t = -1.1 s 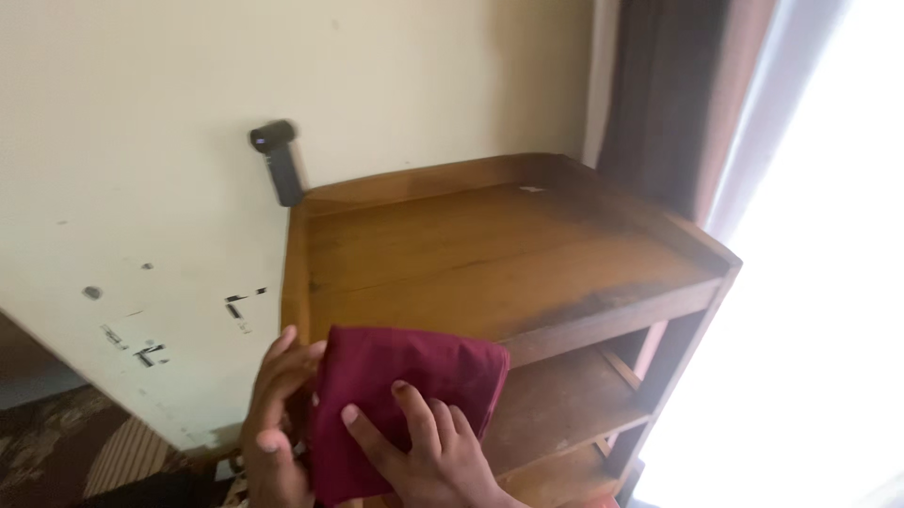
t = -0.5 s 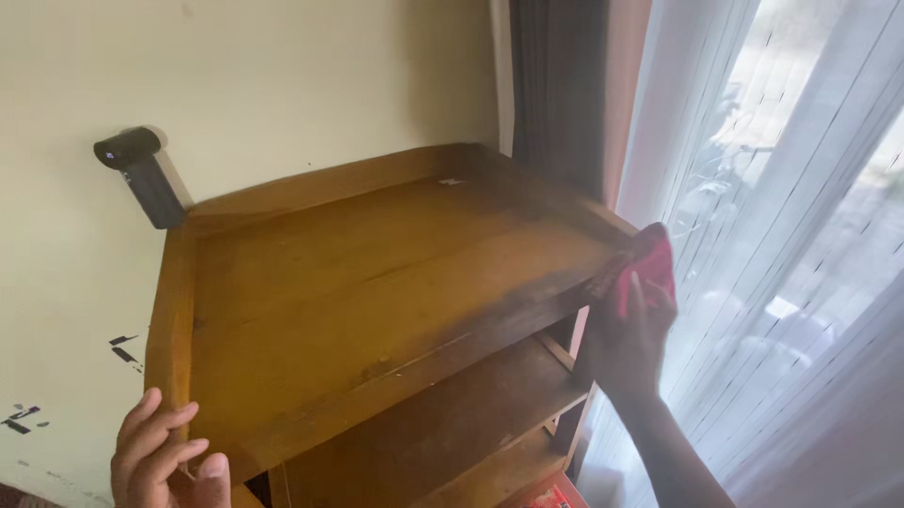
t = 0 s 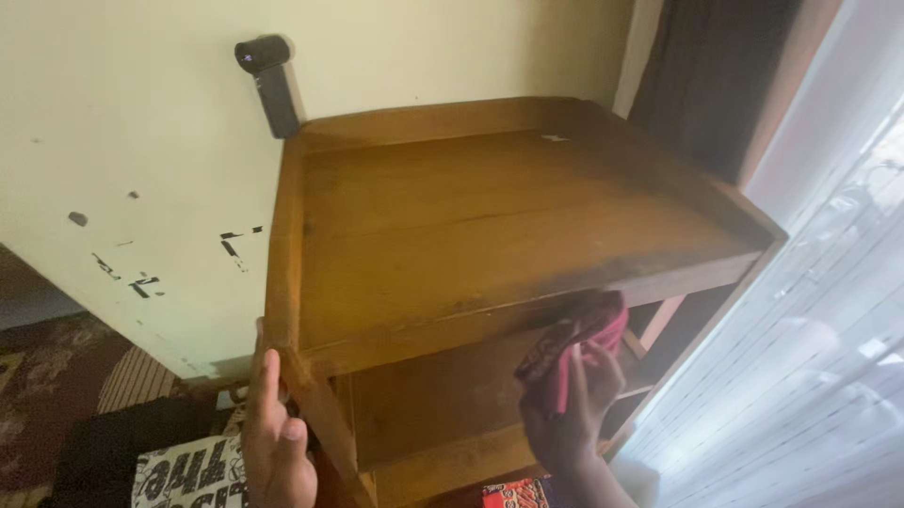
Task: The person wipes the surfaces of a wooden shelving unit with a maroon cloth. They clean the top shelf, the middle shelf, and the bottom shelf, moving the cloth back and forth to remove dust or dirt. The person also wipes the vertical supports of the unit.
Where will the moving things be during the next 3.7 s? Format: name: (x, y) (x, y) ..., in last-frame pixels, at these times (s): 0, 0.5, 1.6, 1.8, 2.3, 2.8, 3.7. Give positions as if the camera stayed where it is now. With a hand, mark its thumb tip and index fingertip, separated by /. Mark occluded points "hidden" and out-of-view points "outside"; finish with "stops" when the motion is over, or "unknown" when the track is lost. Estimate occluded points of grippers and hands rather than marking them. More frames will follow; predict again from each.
maroon cloth: (579, 339) (360, 460) (369, 490) (418, 473) (420, 445) (585, 379) (444, 400)
left hand: (287, 410)/(264, 352) outside/(294, 451) (241, 470)/(289, 428) (283, 490)/(287, 460) (341, 455)/(289, 428) (328, 454)/(281, 420) (341, 445)/(297, 423)
right hand: (539, 387)/(575, 346) outside/(328, 484) outside/(331, 501) outside/(384, 478) (414, 489)/(391, 449) (565, 399)/(554, 366) (460, 438)/(419, 411)

